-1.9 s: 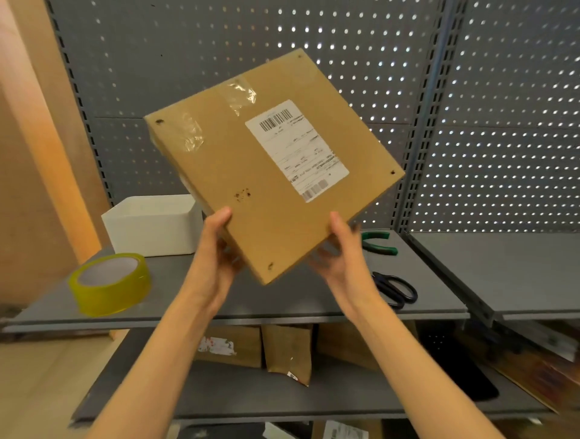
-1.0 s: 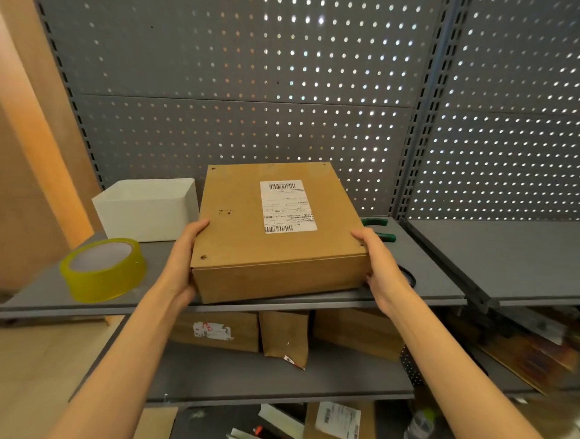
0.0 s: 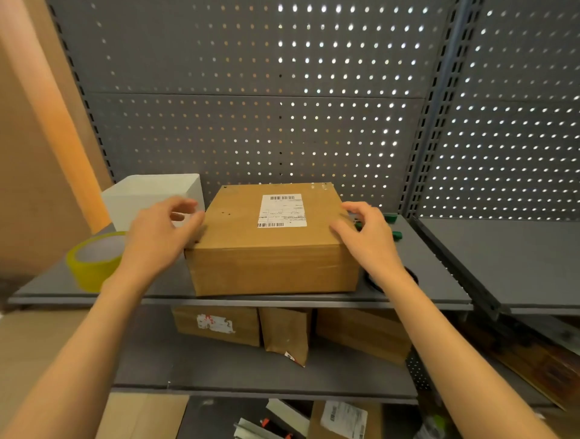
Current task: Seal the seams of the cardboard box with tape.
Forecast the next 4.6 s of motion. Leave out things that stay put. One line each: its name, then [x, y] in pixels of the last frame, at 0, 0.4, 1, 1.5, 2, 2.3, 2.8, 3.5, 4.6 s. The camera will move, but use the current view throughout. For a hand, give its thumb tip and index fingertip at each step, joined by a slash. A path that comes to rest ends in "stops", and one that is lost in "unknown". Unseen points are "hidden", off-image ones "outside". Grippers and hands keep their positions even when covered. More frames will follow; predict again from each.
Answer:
yellowish packing tape roll: [98, 261] [98, 261] [98, 261] [86, 259] [56, 229] [43, 231] [52, 231] [68, 227] [142, 213]
left hand: [203, 207]/[198, 198] [162, 229]/[154, 223] [137, 260]/[134, 247] [131, 259]/[119, 259] [97, 215]/[95, 227] [83, 215]/[95, 226] [93, 215]/[105, 225] [108, 208]/[118, 221] [193, 194]/[167, 199]
right hand: [332, 215]/[341, 198] [281, 214]/[281, 199] [144, 210]/[151, 201] [136, 219]/[141, 214] [101, 204]/[93, 188] [92, 202]/[85, 194] [94, 206]/[88, 203] [128, 183]/[139, 192] [234, 186]/[241, 201]

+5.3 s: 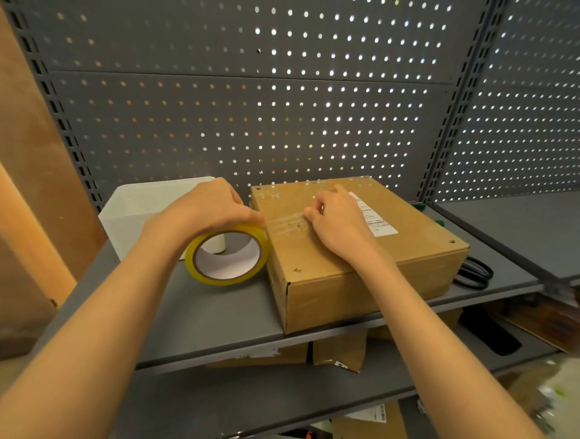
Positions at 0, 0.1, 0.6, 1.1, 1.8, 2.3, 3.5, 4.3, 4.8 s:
yellowish packing tape roll: [227, 249] [228, 250] [227, 253] [230, 252] [215, 263] stops
black-handled scissors: [472, 272] [472, 272] [472, 272] [472, 272] [472, 272] [472, 272] [472, 272] [472, 272] [455, 264]
left hand: [266, 219]/[240, 222] [265, 219]/[238, 222] [263, 220]/[233, 223] [265, 215]/[243, 223] [249, 229]/[242, 232] [246, 229]/[238, 234] [243, 230]/[246, 233] [245, 226]/[246, 230] [244, 225]/[246, 231]
right hand: [307, 203]/[312, 213] [306, 205]/[311, 212] [309, 207]/[303, 207] [268, 233]/[265, 214] [267, 237]/[269, 209] [267, 238]/[271, 208] [272, 231]/[278, 206] [465, 237]/[458, 251] [447, 260]/[458, 255]

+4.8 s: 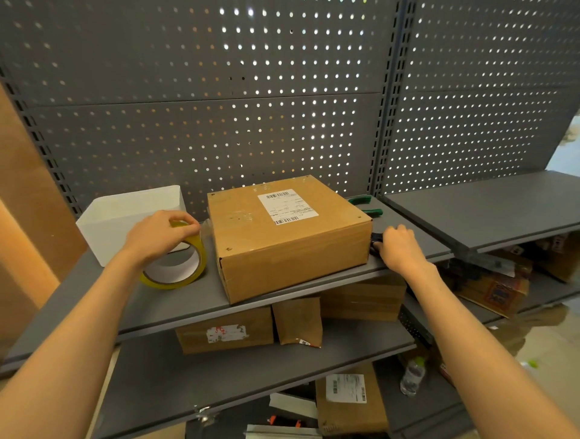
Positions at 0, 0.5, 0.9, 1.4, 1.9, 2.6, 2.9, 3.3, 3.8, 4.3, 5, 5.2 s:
black-handled scissors: [377, 242] [312, 188] [224, 216] [189, 242] [163, 257] [164, 249] [159, 249] [153, 251] [154, 251] [187, 235] [355, 205] [359, 230]
left hand: [198, 222]/[201, 227] [200, 222]/[202, 226] [198, 223]/[201, 227] [193, 220]/[198, 224] [188, 221]/[195, 223] stops
right hand: [377, 240]/[388, 235] [316, 202]/[333, 192] [234, 222]/[262, 208] [226, 242]/[250, 216] [220, 256]/[232, 223] [219, 245]/[230, 217] [222, 244]/[231, 225] [224, 245]/[230, 230] [223, 244]/[231, 228] [234, 237]/[273, 223] [378, 208]/[389, 214] [376, 229]/[387, 238]

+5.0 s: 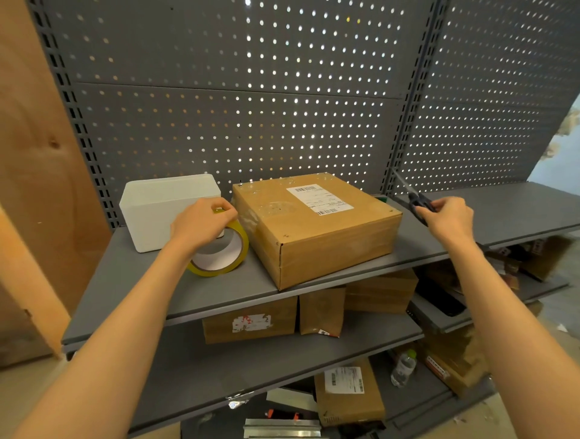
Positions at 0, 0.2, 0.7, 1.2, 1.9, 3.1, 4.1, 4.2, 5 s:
yellowish packing tape roll: [217, 245] [217, 244] [217, 244] [216, 246] [217, 245] [192, 247] [188, 242] [187, 246] [190, 250]
black-handled scissors: [416, 198] [410, 222] [406, 238] [410, 244] stops
left hand: [234, 208]/[239, 211] [235, 207]/[238, 211] [238, 208]/[240, 214] [238, 207]/[239, 211] [237, 207]/[240, 211] [195, 206]/[202, 210] [212, 252]/[202, 226] [213, 254]/[205, 229] [278, 205]/[257, 188]
right hand: [416, 205]/[423, 210] [408, 224]/[417, 233] [401, 240]/[408, 242] [404, 221]/[400, 229] [252, 213]/[253, 196] [260, 231]/[253, 200] [260, 231]/[254, 200] [260, 231]/[254, 199] [271, 206]/[263, 200]

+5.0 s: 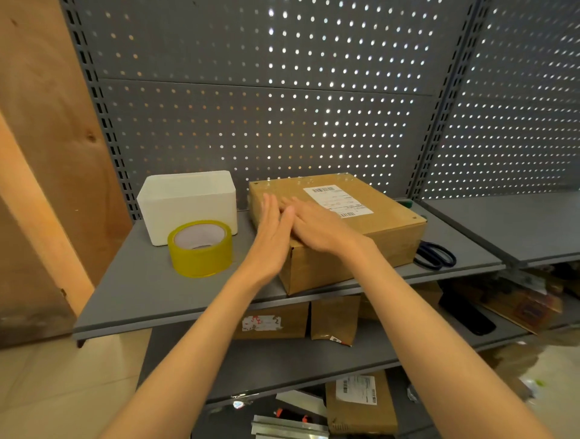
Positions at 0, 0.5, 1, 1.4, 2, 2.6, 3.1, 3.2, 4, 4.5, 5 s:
yellowish packing tape roll: [200, 247] [200, 247] [200, 247] [200, 247] [200, 247] [200, 244] [219, 215] [222, 222] [246, 248] [256, 253] [233, 244]
left hand: [289, 206]/[269, 187] [285, 206]/[274, 203] [278, 202]/[269, 202] [274, 206]/[274, 204] [234, 230]/[240, 214] [225, 253]/[214, 228] [234, 206]/[231, 203] [242, 212]/[236, 211] [273, 240]/[256, 234] [279, 237]/[266, 231] [272, 202]/[220, 230]
right hand: [283, 206]/[277, 200] [277, 211]/[281, 196] [276, 210]/[281, 197] [280, 207]/[287, 196] [302, 194]/[294, 213] [302, 195]/[301, 205] [249, 186]/[237, 164] [244, 191]/[233, 170] [253, 218]/[243, 208] [260, 219]/[256, 215] [274, 167]/[271, 171]

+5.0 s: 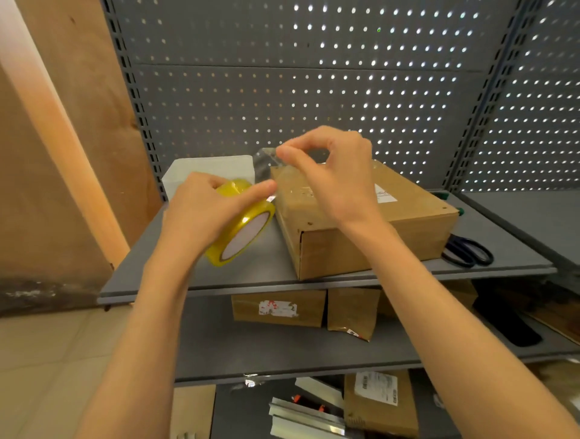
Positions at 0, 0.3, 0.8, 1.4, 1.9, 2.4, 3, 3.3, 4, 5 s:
yellowish packing tape roll: [239, 224] [242, 243] [252, 243] [255, 249] [255, 249] [255, 248] [248, 243] [240, 244] [241, 243] [247, 246]
left hand: [279, 182]/[229, 210] [261, 195]/[230, 229] [275, 205]/[253, 225] [273, 208]/[258, 232] [277, 210]/[256, 231] [266, 204]/[263, 227] [273, 202]/[255, 222] [268, 204]/[247, 222] [270, 204]/[273, 211] [277, 213]/[277, 218]
right hand: [282, 146]/[280, 150] [299, 183]/[299, 186] [313, 196]/[313, 201] [314, 205]/[310, 200] [333, 193]/[310, 190] [287, 249]/[289, 194] [290, 244]/[292, 191] [290, 242]/[291, 191] [289, 240]/[291, 190] [290, 241]/[301, 182]

